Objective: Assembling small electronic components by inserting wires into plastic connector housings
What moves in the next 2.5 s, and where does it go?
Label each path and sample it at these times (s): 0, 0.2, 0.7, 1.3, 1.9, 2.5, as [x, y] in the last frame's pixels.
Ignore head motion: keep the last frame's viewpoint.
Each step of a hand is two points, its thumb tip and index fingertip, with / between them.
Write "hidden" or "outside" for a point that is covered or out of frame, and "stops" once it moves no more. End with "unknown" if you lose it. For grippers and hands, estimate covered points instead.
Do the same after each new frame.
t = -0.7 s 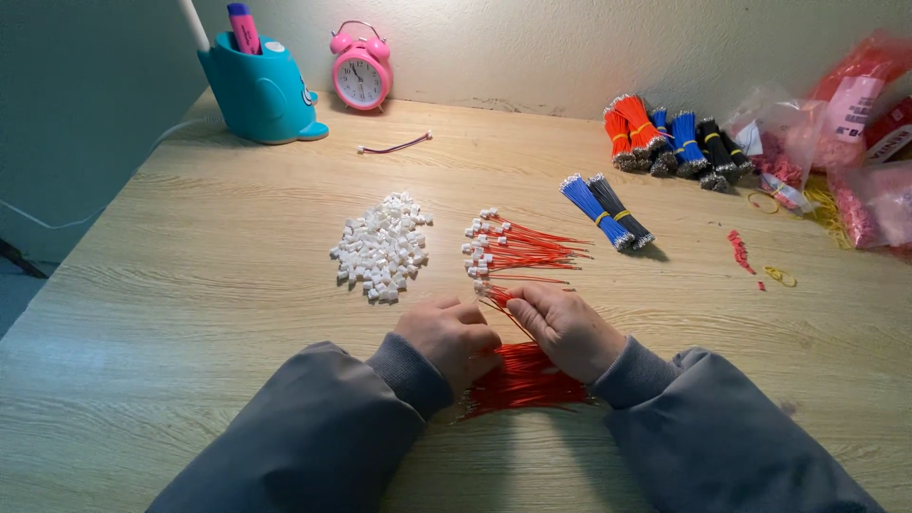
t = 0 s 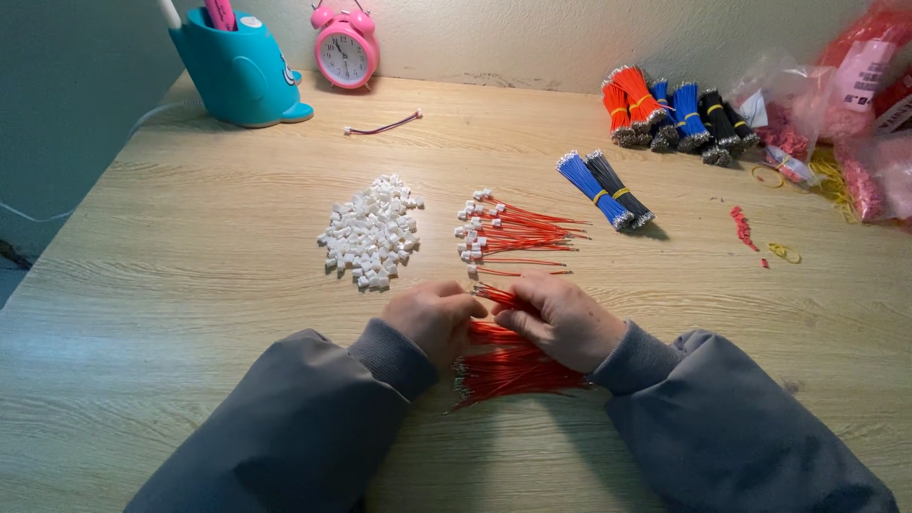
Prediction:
small bunch of red wires: [504, 299] [507, 287] [587, 244] [506, 287] [506, 233] [521, 259]
left hand: [476, 325]/[480, 322] [473, 338]/[493, 313] [523, 353]/[525, 350] [479, 272]/[469, 208] [386, 266]/[390, 254] [409, 244]/[404, 243]
right hand: [492, 317]/[505, 315] [499, 301]/[508, 309] [585, 226]/[567, 233] [505, 291]/[501, 304] [511, 241]/[512, 245] [503, 273]/[504, 280]

